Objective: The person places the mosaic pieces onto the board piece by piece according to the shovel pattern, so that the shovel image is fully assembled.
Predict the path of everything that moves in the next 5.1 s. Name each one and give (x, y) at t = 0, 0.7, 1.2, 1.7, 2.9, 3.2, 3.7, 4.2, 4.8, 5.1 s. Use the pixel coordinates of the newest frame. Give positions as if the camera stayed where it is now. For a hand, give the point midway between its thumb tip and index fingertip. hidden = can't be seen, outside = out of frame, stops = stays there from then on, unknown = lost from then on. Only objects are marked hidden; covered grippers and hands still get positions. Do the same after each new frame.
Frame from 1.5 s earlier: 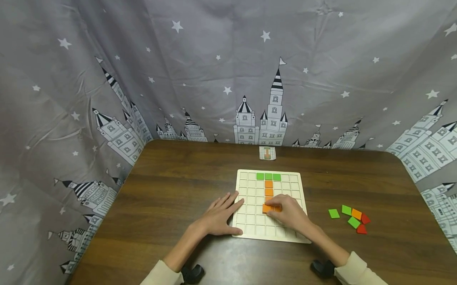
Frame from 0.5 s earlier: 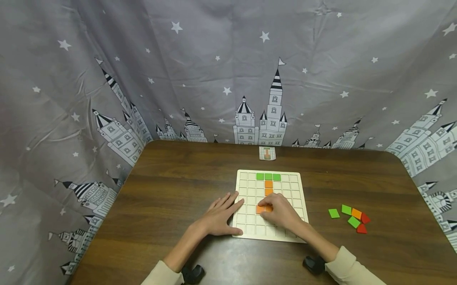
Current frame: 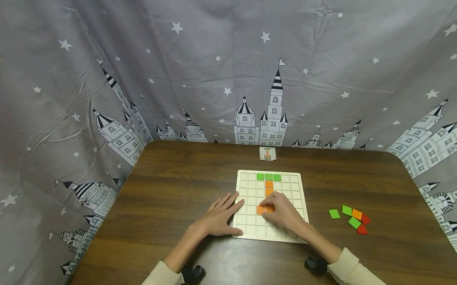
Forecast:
orange square tile: (357, 215) (357, 215) (357, 215) (357, 215) (356, 208) (345, 203) (310, 205) (281, 218) (273, 221) (271, 220)
right hand: (253, 209) (293, 198) (336, 205) (348, 213) (345, 207) (335, 202) (301, 205) (273, 217) (263, 220) (262, 219)

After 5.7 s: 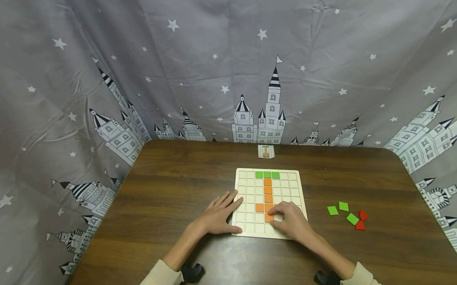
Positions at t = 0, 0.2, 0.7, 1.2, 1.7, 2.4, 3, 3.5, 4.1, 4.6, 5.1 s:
green square tile: (333, 211) (333, 211) (333, 211) (333, 211) (331, 208) (329, 207) (307, 209) (289, 212) (282, 216) stops
right hand: (261, 217) (261, 217) (278, 212) (319, 205) (322, 206) (319, 207) (296, 208) (279, 212) (272, 216) (271, 217) (268, 217)

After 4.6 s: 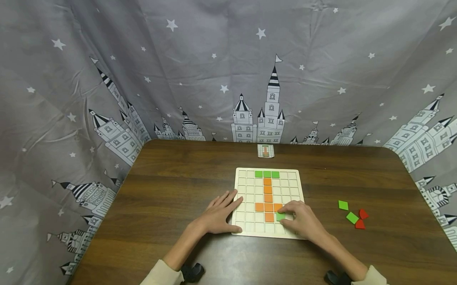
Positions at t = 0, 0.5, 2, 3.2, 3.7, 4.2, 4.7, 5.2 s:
green square tile: (343, 205) (343, 205) (343, 205) (341, 204) (315, 203) (286, 208) (270, 213) (262, 215)
right hand: (270, 216) (268, 217) (324, 201) (331, 204) (305, 203) (276, 208) (259, 212) (252, 215)

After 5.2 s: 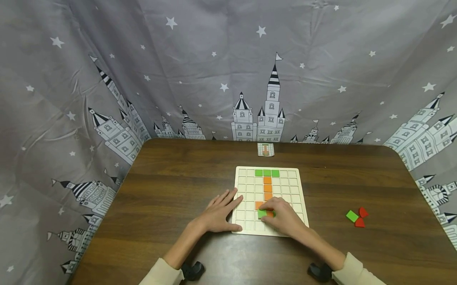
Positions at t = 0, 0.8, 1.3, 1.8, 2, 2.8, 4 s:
right hand: (252, 214) (250, 214) (250, 214) (260, 204) (279, 197) (327, 202) (337, 212)

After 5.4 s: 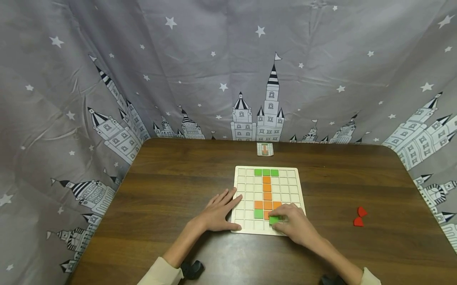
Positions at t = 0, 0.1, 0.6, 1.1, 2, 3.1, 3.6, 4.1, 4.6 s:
red triangular tile: (362, 212) (362, 212) (362, 212) (362, 212) (362, 212) (362, 212) (362, 211) (359, 209) (353, 207)
right hand: (262, 219) (259, 221) (256, 224) (255, 224) (256, 224) (332, 205) (351, 209) (347, 207) (341, 205)

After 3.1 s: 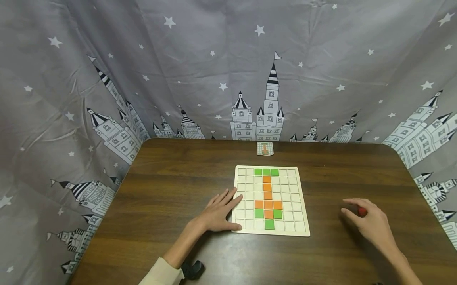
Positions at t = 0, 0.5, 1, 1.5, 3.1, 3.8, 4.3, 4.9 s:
red triangular tile: (362, 211) (362, 210) (359, 208) (354, 207) (272, 216) (263, 222) stops
right hand: (333, 205) (352, 208) (347, 206) (341, 204) (261, 217) (252, 222) stops

